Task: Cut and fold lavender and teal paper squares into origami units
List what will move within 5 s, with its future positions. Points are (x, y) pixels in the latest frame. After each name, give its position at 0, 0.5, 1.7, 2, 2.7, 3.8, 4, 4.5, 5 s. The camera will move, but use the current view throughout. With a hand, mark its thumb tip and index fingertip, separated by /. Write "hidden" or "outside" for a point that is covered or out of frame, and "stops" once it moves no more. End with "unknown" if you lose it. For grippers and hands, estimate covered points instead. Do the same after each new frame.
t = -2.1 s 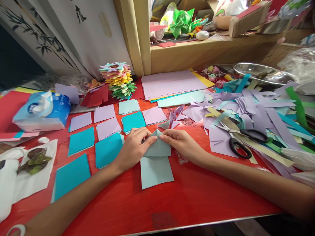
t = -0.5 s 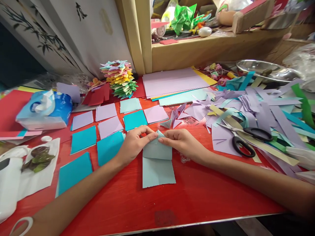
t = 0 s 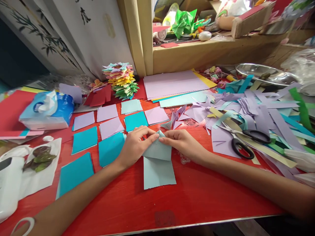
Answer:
light teal origami paper: (159, 149) (157, 149) (157, 152) (160, 133) (162, 132) (159, 125) (159, 128) stops
left hand: (159, 135)/(158, 139) (157, 133)/(154, 142) (160, 135)/(158, 138) (152, 128)/(150, 132) (153, 128)/(154, 124) (156, 132)/(157, 135) (158, 134)/(157, 139) (158, 135)/(155, 139) (158, 135)/(154, 137)
right hand: (160, 139)/(173, 146) (158, 141)/(172, 147) (158, 142)/(174, 146) (167, 127)/(165, 132) (164, 130)/(161, 123) (163, 132)/(164, 137) (161, 135)/(164, 140) (161, 136)/(157, 138) (161, 137)/(155, 135)

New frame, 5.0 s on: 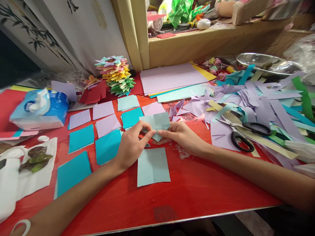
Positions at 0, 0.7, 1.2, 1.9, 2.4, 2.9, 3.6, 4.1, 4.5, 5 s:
light teal origami paper: (157, 125) (158, 124) (157, 120) (157, 122) (157, 122) (158, 122) (154, 130) (156, 136) (159, 137) (161, 139)
left hand: (155, 131)/(151, 133) (155, 129)/(152, 130) (151, 127)/(154, 124) (153, 128)/(153, 126) (153, 128)/(153, 127) (156, 131)/(155, 129) (148, 124)/(146, 114) (149, 127)/(148, 127) (153, 137)/(159, 134) (154, 139)/(159, 136)
right hand: (158, 133)/(152, 131) (153, 139)/(154, 146) (156, 131)/(158, 136) (154, 135)/(157, 140) (155, 135)/(156, 140) (155, 135)/(158, 141) (156, 143)/(159, 147) (161, 126)/(158, 133) (162, 126)/(160, 135) (163, 127)/(160, 135)

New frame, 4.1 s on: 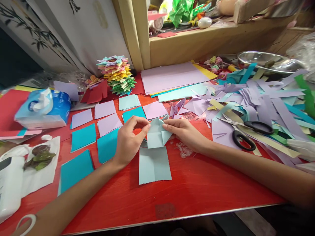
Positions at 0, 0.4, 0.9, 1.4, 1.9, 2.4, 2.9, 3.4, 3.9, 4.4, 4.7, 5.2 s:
light teal origami paper: (157, 134) (160, 136) (162, 138) (163, 140) (160, 145) (160, 141) (160, 141) (160, 144) (160, 140) (153, 133) (156, 124) (154, 122)
left hand: (150, 125)/(149, 126) (154, 136)/(160, 133) (156, 137)/(160, 135) (157, 137)/(160, 136) (156, 130)/(154, 136) (159, 131)/(156, 128) (159, 132)/(158, 128) (157, 130)/(156, 133) (159, 130)/(154, 136) (148, 123)/(152, 125) (152, 125)/(151, 114) (152, 124)/(150, 113)
right hand: (162, 125)/(159, 132) (163, 124)/(161, 133) (164, 125)/(161, 134) (161, 130)/(161, 136) (159, 135)/(163, 142) (160, 130)/(163, 138) (160, 129)/(163, 138) (159, 134)/(159, 140) (161, 129)/(164, 137) (159, 130)/(168, 139) (167, 119)/(163, 122) (161, 124)/(161, 130)

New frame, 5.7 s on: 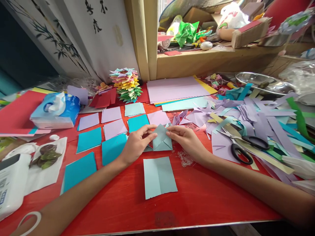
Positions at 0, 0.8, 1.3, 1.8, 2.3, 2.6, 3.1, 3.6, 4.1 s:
light teal origami paper: (162, 139) (164, 140) (164, 141) (166, 143) (166, 142) (166, 143) (163, 140) (162, 147) (163, 144)
left hand: (158, 133)/(159, 129) (158, 135)/(160, 128) (155, 134)/(160, 135) (159, 137)/(165, 134) (159, 135)/(160, 134) (160, 136)/(162, 134) (158, 133)/(157, 136) (162, 137)/(159, 141) (161, 137)/(160, 139)
right hand: (168, 133)/(163, 133) (170, 130)/(163, 127) (168, 132)/(165, 134) (167, 132)/(164, 129) (167, 132)/(163, 130) (168, 133)/(165, 136) (167, 133)/(165, 140) (164, 139)/(165, 146) (165, 135)/(166, 143)

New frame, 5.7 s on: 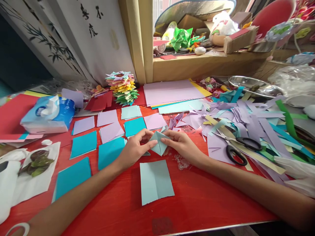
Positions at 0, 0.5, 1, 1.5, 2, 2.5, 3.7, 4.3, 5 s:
light teal origami paper: (159, 143) (158, 142) (158, 142) (158, 140) (156, 139) (155, 142) (161, 136) stops
left hand: (158, 141)/(156, 139) (154, 136)/(155, 135) (155, 138)/(153, 138) (152, 136)/(154, 139) (150, 133)/(153, 130) (152, 135)/(154, 135) (156, 140)/(155, 141) (159, 143)/(156, 143) (157, 139)/(157, 137)
right hand: (162, 138)/(160, 142) (162, 138)/(158, 137) (163, 138)/(161, 138) (166, 141)/(158, 141) (163, 143)/(153, 139) (161, 144)/(151, 143) (165, 133)/(164, 143) (162, 138)/(163, 144) (163, 135)/(165, 141)

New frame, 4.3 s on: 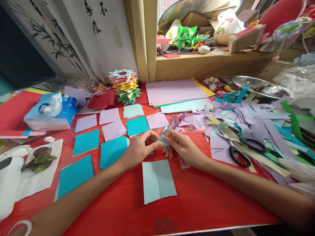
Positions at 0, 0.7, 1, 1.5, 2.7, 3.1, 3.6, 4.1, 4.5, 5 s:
light teal origami paper: (164, 137) (164, 136) (163, 138) (162, 138) (163, 140) (162, 141) (161, 143) (161, 139) stops
left hand: (162, 143)/(159, 143) (160, 139)/(159, 137) (160, 140)/(159, 138) (157, 138)/(160, 137) (160, 141)/(160, 141) (160, 142)/(161, 133) (160, 139)/(158, 141) (160, 139)/(157, 144) (162, 145)/(169, 133) (163, 146)/(169, 134)
right hand: (165, 138)/(166, 144) (167, 135)/(168, 140) (166, 137)/(167, 135) (168, 135)/(164, 135) (166, 140)/(164, 134) (165, 139)/(163, 129) (162, 144)/(161, 146) (164, 141)/(163, 145) (165, 139)/(163, 143) (166, 141)/(165, 146)

